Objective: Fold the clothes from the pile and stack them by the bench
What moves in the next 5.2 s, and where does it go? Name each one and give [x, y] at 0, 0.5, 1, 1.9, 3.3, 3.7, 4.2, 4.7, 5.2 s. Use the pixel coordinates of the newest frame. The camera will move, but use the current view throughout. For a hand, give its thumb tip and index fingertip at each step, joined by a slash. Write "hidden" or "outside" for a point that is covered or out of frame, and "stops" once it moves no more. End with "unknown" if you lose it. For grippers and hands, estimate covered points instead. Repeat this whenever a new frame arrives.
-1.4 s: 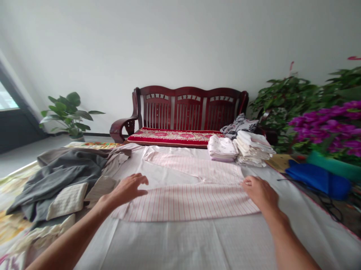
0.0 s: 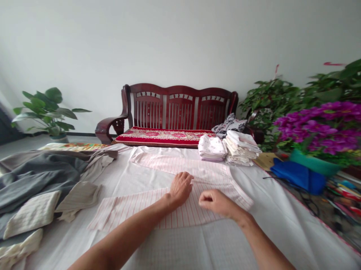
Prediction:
pink striped pants: [191, 201] [180, 197] [180, 197] [180, 197] [181, 189] [173, 207] [175, 211] [175, 207] [170, 172]
left hand: [191, 185]/[194, 180] [181, 216]/[186, 194] [125, 212]/[132, 194] [126, 174]/[128, 170] [124, 156]/[122, 157] [105, 199]/[98, 197] [92, 214]/[95, 218] [108, 205]/[107, 202] [118, 164]/[116, 164]
right hand: [202, 201]/[201, 204] [216, 189]/[217, 178] [221, 188]/[221, 178] [228, 177]/[226, 173] [232, 170]/[234, 172] [241, 187]/[238, 181] [246, 190]/[239, 185] [235, 187]/[239, 185] [227, 164]/[228, 162]

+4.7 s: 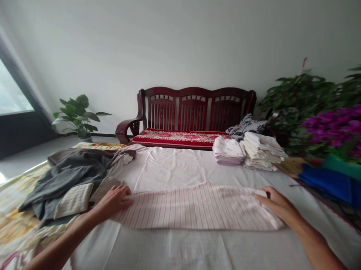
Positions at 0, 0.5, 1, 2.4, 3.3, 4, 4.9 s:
pink striped pants: [195, 208] [190, 175] [188, 180] [193, 179] [185, 177] stops
left hand: [130, 201]/[129, 197] [138, 163]/[136, 163] [166, 163]/[167, 164] [197, 161]/[195, 164] [201, 180]/[202, 173] [202, 182]/[203, 173] [157, 180]/[160, 170]
right hand: [256, 194]/[260, 192] [246, 168]/[247, 166] [241, 177]/[242, 171] [240, 177]/[241, 173] [243, 176]/[246, 179] [244, 177]/[249, 178] [218, 184]/[216, 174]

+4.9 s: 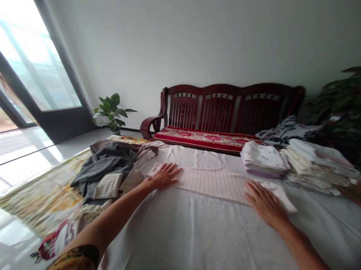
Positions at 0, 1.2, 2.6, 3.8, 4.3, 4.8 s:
pink striped pants: [206, 182] [204, 182] [204, 181] [211, 182] [211, 182] [215, 184]
left hand: [178, 180]/[181, 170] [157, 165]/[156, 160] [181, 175]/[182, 168] [186, 177]/[186, 167] [215, 189]/[215, 176] [212, 175]/[213, 173]
right hand: [247, 197]/[245, 185] [247, 194]/[246, 184] [211, 193]/[210, 196] [217, 185]/[214, 189] [230, 185]/[230, 176] [266, 189]/[262, 183]

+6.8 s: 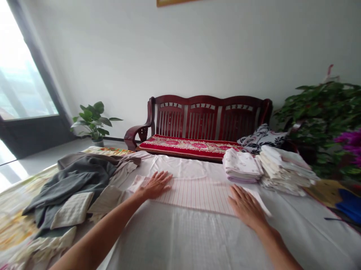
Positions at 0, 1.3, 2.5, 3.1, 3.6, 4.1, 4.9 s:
pink striped pants: [195, 195] [194, 194] [209, 196] [219, 195] [222, 198] [223, 199] [220, 198]
left hand: [170, 186]/[172, 176] [149, 174]/[147, 176] [196, 184]/[197, 181] [190, 195]/[197, 193] [195, 199]/[199, 200] [196, 200]/[198, 201] [193, 198]/[195, 199]
right hand: [232, 199]/[229, 189] [240, 197]/[232, 191] [212, 191]/[212, 179] [245, 188]/[243, 177] [254, 197]/[251, 185] [259, 201]/[255, 188] [247, 195]/[243, 192]

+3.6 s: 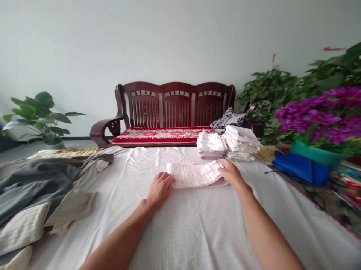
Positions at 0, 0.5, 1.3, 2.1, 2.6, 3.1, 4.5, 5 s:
pink striped pants: [196, 175] [196, 176] [194, 175] [196, 175] [165, 180] [166, 180] [165, 177] [166, 177]
left hand: [172, 182]/[176, 182] [173, 182]/[176, 183] [170, 182]/[173, 181] [172, 168]/[172, 169] [139, 174]/[138, 171] [154, 198]/[154, 191] [152, 187]/[153, 189] [148, 188]/[153, 188]
right hand: [220, 169]/[218, 160] [223, 171]/[221, 162] [216, 169]/[213, 167] [219, 168]/[223, 167] [192, 172]/[196, 168] [191, 183]/[186, 182] [186, 183]/[183, 184] [193, 179]/[186, 180]

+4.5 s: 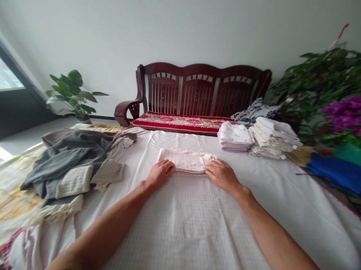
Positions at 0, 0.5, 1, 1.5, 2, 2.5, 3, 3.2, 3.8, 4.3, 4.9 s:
left hand: [173, 168]/[174, 170] [169, 169]/[175, 169] [166, 168]/[173, 170] [163, 170]/[171, 171] [166, 170]/[169, 171] [169, 172]/[173, 171] stops
right hand: [207, 170]/[203, 170] [214, 168]/[207, 168] [212, 165]/[207, 168] [214, 169]/[207, 171] [217, 171]/[208, 171] [213, 163]/[207, 164] [194, 156]/[197, 156] [194, 156]/[197, 156] [195, 156]/[198, 156] [209, 158]/[207, 160] [211, 168]/[209, 171]

